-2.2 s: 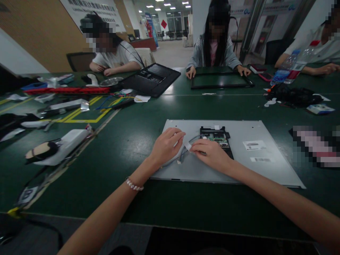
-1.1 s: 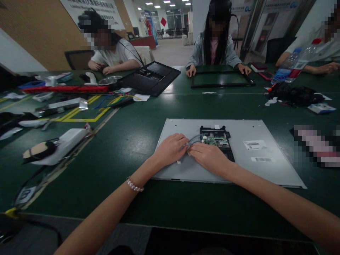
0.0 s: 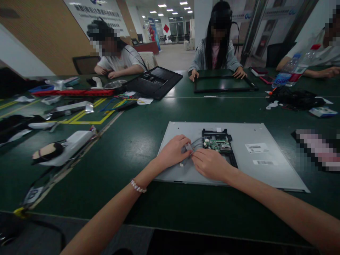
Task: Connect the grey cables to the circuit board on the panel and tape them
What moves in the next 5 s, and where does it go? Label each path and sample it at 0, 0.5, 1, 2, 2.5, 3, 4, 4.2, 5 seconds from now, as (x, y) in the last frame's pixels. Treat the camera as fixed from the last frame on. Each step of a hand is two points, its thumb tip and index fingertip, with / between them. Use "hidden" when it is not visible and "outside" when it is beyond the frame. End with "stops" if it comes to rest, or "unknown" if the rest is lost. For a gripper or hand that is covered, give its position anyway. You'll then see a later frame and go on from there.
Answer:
grey display panel with circuit board: (220, 153) (220, 153) (220, 153) (213, 153) (208, 152) (202, 151) (195, 151) (188, 150) (164, 146)
long white tape strip: (190, 149) (190, 150) (192, 151) (186, 150) (184, 152) (179, 149) (169, 144) (164, 146) (142, 141)
small white tape piece: (219, 130) (219, 130) (219, 130) (212, 130) (208, 130) (204, 129) (198, 129) (191, 128) (170, 126)
left hand: (190, 151)/(191, 146) (190, 151)/(191, 146) (190, 152)/(191, 145) (181, 137)/(183, 132) (184, 140)/(187, 135) (192, 148)/(194, 137) (195, 152)/(196, 140) (197, 152)/(197, 140) (195, 151)/(194, 143)
right hand: (195, 163)/(194, 161) (195, 165)/(195, 164) (213, 155)/(207, 152) (250, 154)/(246, 141) (244, 153)/(241, 140) (239, 153)/(236, 140) (226, 152)/(224, 139) (216, 151)/(215, 137) (193, 148)/(192, 135)

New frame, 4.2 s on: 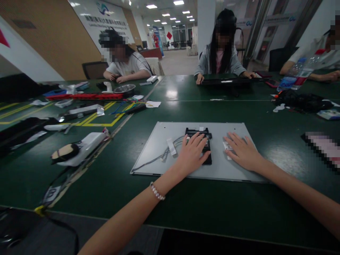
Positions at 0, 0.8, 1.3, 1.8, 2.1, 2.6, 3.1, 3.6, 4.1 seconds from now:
grey display panel with circuit board: (199, 149) (176, 146) (163, 147) stops
long white tape strip: (172, 147) (150, 142) (141, 142) (141, 142) (141, 142) (141, 142) (141, 142) (140, 141) (138, 140)
small white tape piece: (201, 129) (181, 127) (172, 118) stops
left hand: (209, 152)/(209, 140) (206, 150)/(205, 143) (199, 146)/(198, 142) (197, 147)/(193, 143) (195, 148)/(194, 140) (191, 147)/(192, 139) (191, 145)/(189, 137) (153, 137)/(156, 133) (130, 140)/(134, 137)
right hand: (226, 151)/(224, 138) (203, 148)/(201, 136) (202, 142)/(197, 132) (184, 129)/(179, 125) (171, 130)/(170, 129) (169, 124)/(171, 126) (173, 120)/(171, 118) (188, 139)/(186, 132) (187, 140)/(186, 133)

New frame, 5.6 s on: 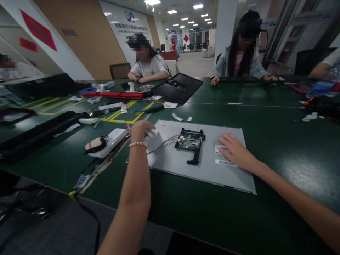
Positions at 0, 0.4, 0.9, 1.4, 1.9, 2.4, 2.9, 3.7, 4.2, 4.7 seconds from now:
grey display panel with circuit board: (191, 150) (197, 152) (202, 154) (219, 158) (226, 160) (244, 163) (247, 165) stops
right hand: (222, 149)/(218, 139) (257, 143)/(254, 134) (268, 142)/(262, 136) (274, 144)/(271, 137) (276, 147)/(274, 140) (276, 151)/(275, 143) (269, 153)/(264, 143) (269, 153)/(264, 142) (253, 159)/(250, 139) (255, 164)/(251, 139)

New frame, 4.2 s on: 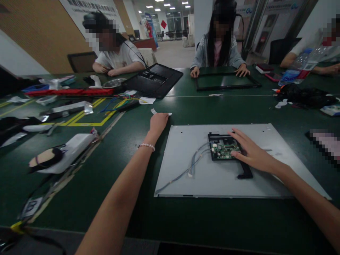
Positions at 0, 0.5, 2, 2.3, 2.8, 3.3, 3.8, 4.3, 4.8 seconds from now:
long white tape strip: (155, 113) (155, 113) hidden hidden hidden hidden hidden (203, 137) (198, 134)
small white tape piece: (169, 114) (168, 115) (239, 139) (236, 139) (233, 134) (230, 134) (227, 134) (230, 134) (230, 134)
left hand: (167, 116)/(168, 116) (164, 116)/(166, 115) (226, 141)/(231, 141) (221, 140)/(224, 139) (208, 126)/(210, 127) (206, 138)/(207, 141) (207, 136)/(204, 138) (202, 134)/(199, 135) (192, 128)/(189, 130)
right hand: (232, 153)/(228, 133) (234, 158)/(230, 134) (244, 140)/(238, 139) (243, 140)/(237, 140) (241, 135)/(236, 135) (237, 136)/(232, 137) (234, 137)/(228, 135) (234, 133)/(229, 131) (232, 133)/(227, 133)

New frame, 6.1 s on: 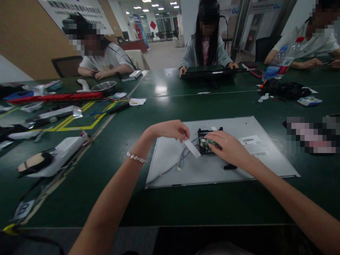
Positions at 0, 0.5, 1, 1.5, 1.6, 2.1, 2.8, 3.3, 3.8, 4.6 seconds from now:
grey display panel with circuit board: (215, 150) (215, 150) (215, 150) (215, 150) (215, 150) (215, 150) (215, 150) (215, 150) (213, 150) (181, 150)
long white tape strip: (192, 148) (188, 152) (188, 151) (189, 152) (189, 153) (190, 155) (188, 153) (185, 152) (185, 152) (152, 152)
small white tape piece: (214, 128) (214, 128) (214, 128) (214, 128) (214, 128) (214, 128) (214, 128) (214, 128) (212, 128) (183, 128)
left hand: (185, 140)/(188, 142) (182, 147)/(185, 148) (182, 142)/(185, 140) (184, 148)/(184, 148) (187, 150)/(184, 148) (186, 153)/(184, 148) (186, 158)/(185, 145) (194, 176)/(194, 160) (202, 182)/(204, 166) (200, 184)/(202, 168)
right hand: (210, 145)/(204, 139) (196, 168)/(189, 163) (196, 168)/(190, 164) (196, 169)/(191, 165) (197, 170)/(192, 167) (196, 174)/(191, 170) (198, 192)/(190, 169) (264, 161)/(266, 145) (266, 171)/(260, 152) (217, 171)/(206, 154)

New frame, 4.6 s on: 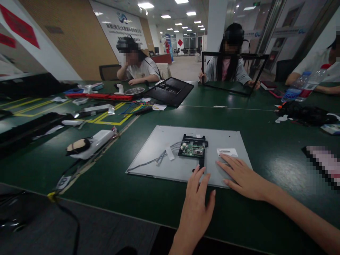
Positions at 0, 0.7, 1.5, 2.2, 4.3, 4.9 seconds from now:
grey display panel with circuit board: (194, 155) (179, 150) stops
long white tape strip: (170, 152) (154, 146) stops
small white tape piece: (199, 136) (184, 133) (184, 133) (184, 133) (175, 124) (175, 122)
left hand: (209, 191)/(212, 175) (208, 194)/(211, 177) (210, 195)/(212, 177) (194, 164)/(199, 156) (176, 129)/(176, 124) (169, 113)/(170, 114)
right hand: (226, 182)/(217, 164) (204, 175)/(199, 158) (204, 175)/(200, 158) (203, 174)/(200, 158) (189, 166)/(188, 151) unknown

